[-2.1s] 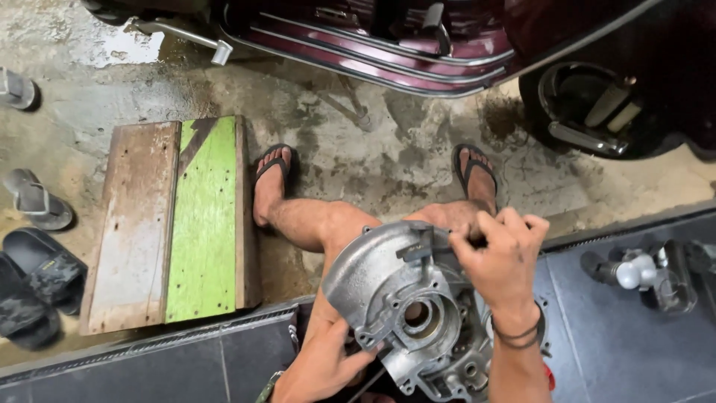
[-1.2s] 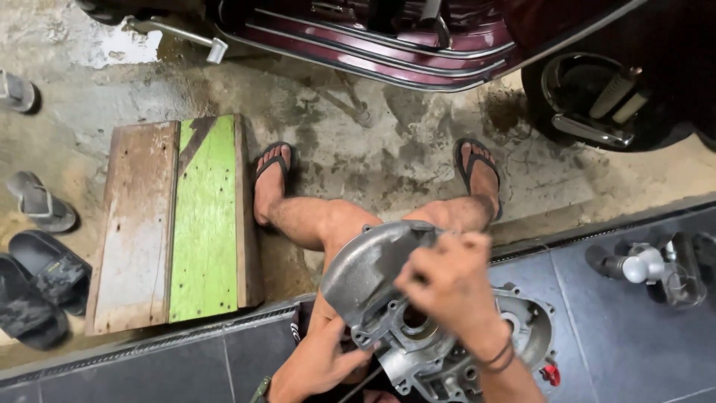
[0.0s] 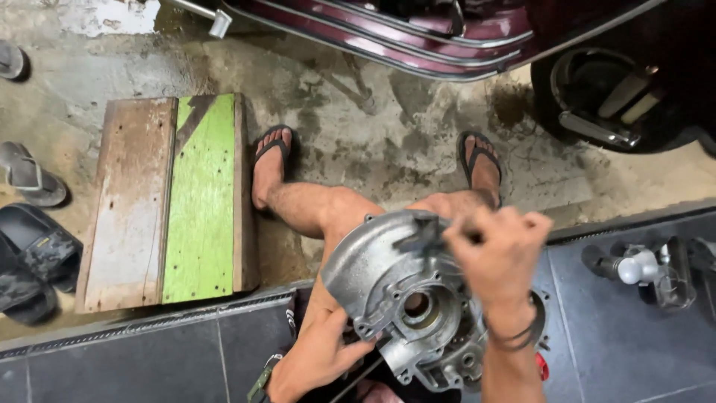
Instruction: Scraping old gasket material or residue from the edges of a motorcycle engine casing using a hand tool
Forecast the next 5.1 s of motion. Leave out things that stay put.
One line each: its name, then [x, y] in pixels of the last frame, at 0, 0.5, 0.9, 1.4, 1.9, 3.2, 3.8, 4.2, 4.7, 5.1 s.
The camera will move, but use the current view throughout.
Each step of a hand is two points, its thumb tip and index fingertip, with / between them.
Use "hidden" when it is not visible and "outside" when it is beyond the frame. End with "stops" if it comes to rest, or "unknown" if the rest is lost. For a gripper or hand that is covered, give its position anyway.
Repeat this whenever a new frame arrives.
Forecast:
small dark scraping brush: [427, 238] [384, 281] [396, 262] [438, 233] [378, 266] [374, 265] [366, 270] [362, 273] [421, 224] [419, 246]
left hand: [371, 342]/[367, 317] [372, 346]/[370, 298] [371, 347]/[368, 319] [373, 350]/[369, 321] [373, 349]/[372, 308] [375, 342]/[372, 316] [378, 343]/[373, 301] [374, 341]/[371, 314] stops
right hand: [452, 214]/[464, 232] [396, 252]/[409, 272] [414, 239]/[418, 248] [456, 216]/[464, 235] [402, 241]/[407, 250] [403, 238]/[410, 251] [397, 241]/[398, 248] [386, 244]/[392, 258] [438, 205]/[451, 224] [428, 225]/[432, 232]

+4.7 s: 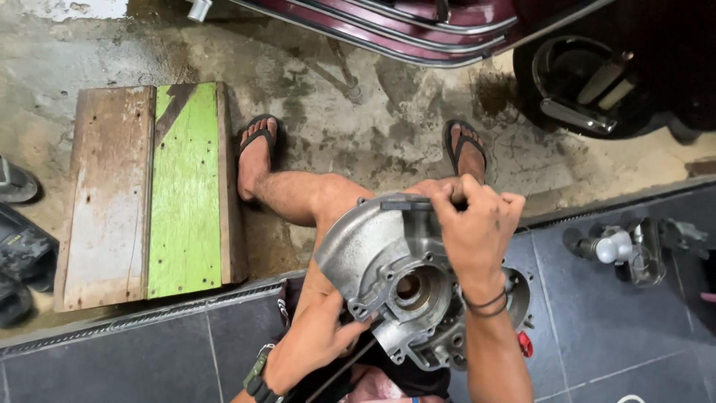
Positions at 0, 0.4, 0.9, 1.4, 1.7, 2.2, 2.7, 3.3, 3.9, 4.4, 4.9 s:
small dark scraping brush: [413, 205] [411, 227] [390, 243] [396, 246] [415, 235] [378, 266] [420, 243] [425, 245] [421, 253] [426, 244] [422, 241]
right hand: [430, 185]/[443, 204] [420, 206]/[424, 213] [401, 237]/[407, 239] [410, 221]/[421, 229] [438, 213]/[446, 222] [395, 244]/[394, 256] [445, 222]/[455, 232] [451, 225]/[460, 228] [446, 237]/[456, 245] [458, 223]/[466, 239] [457, 220]/[466, 237]

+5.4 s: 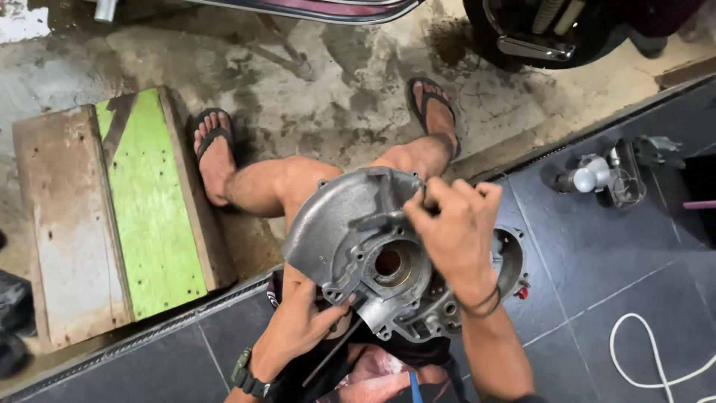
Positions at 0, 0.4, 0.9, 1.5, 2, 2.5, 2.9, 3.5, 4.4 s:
silver metal engine casing: [389, 261] [389, 263] [386, 261] [389, 258] [382, 265] [380, 266] [383, 264] [385, 265] [377, 270]
small dark scraping brush: [383, 218] [382, 224] [365, 228] [374, 197] [337, 237] [328, 238] [346, 219] [335, 209] [332, 231]
left hand: [348, 305]/[339, 267] [340, 301]/[336, 273] [343, 303]/[336, 264] [345, 301]/[335, 276] [344, 309]/[337, 292] [342, 308]/[336, 292] [343, 307]/[335, 287] [344, 307]/[337, 290] [341, 319]/[332, 296]
right hand: [413, 196]/[424, 207] [404, 206]/[416, 216] [374, 202]/[390, 210] [400, 171]/[414, 175] [346, 210]/[358, 218] [344, 208]/[352, 217] [349, 191]/[365, 188] [343, 190]/[355, 192] [339, 203]/[351, 205]

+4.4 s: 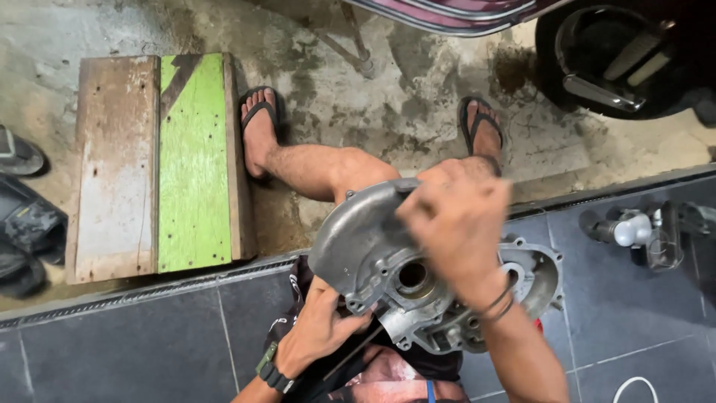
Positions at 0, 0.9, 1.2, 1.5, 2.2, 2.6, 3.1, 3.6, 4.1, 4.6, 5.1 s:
small dark scraping brush: [390, 225] [411, 202] [392, 222] [386, 224] [400, 209] [366, 255] [395, 223] [384, 240] [355, 272] [354, 259] [378, 205]
left hand: [369, 314]/[364, 289] [375, 310]/[366, 271] [374, 310]/[367, 275] [373, 310]/[367, 272] [371, 311]/[367, 277] [373, 311]/[365, 279] [376, 309]/[367, 276] [379, 307]/[371, 272] [377, 304]/[371, 266] [377, 308]/[367, 263] [375, 309]/[368, 280]
right hand: [403, 199]/[415, 204] [424, 186]/[436, 196] [406, 207]/[421, 211] [398, 204]/[413, 210] [431, 184]/[447, 198] [388, 233]/[384, 243] [421, 192]/[429, 200] [395, 206]/[409, 214] [364, 243]/[373, 247] [362, 229]/[377, 237] [403, 173]/[416, 185]

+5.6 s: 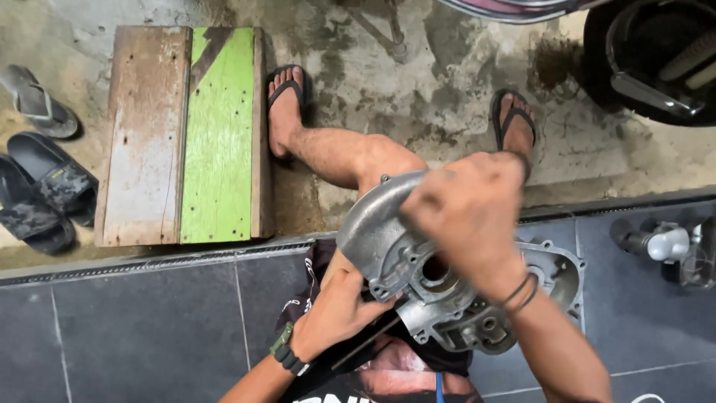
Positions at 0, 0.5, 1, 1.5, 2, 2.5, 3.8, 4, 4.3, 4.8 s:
small dark scraping brush: [397, 217] [359, 250] [412, 217] [426, 196] [408, 228] [398, 246] [441, 206] [447, 213] [440, 214] [428, 209]
right hand: [407, 196]/[417, 197] [379, 213]/[393, 227] [429, 186]/[438, 197] [450, 177]/[462, 180] [424, 214]/[420, 222] [417, 226]/[418, 236] [474, 183]/[487, 183] [487, 194]/[499, 206] [474, 188]/[486, 204] [466, 183]/[469, 161]

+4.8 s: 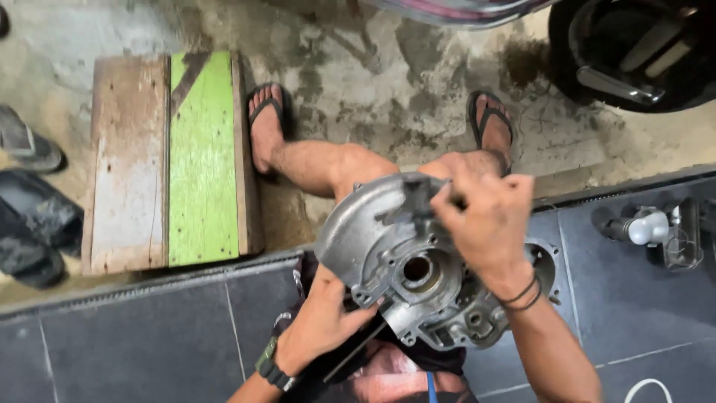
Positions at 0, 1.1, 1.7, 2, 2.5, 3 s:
small dark scraping brush: [409, 212] [419, 241] [426, 234] [421, 229] [406, 227] [420, 203]
left hand: [375, 307]/[368, 272] outside outside [380, 13]/outside [349, 292]/[305, 243] [380, 300]/[343, 248]
right hand: [443, 183]/[444, 162] [444, 224]/[453, 238] [460, 213]/[466, 225] [452, 218]/[452, 226] [429, 210]/[435, 222] [455, 184]/[460, 179]

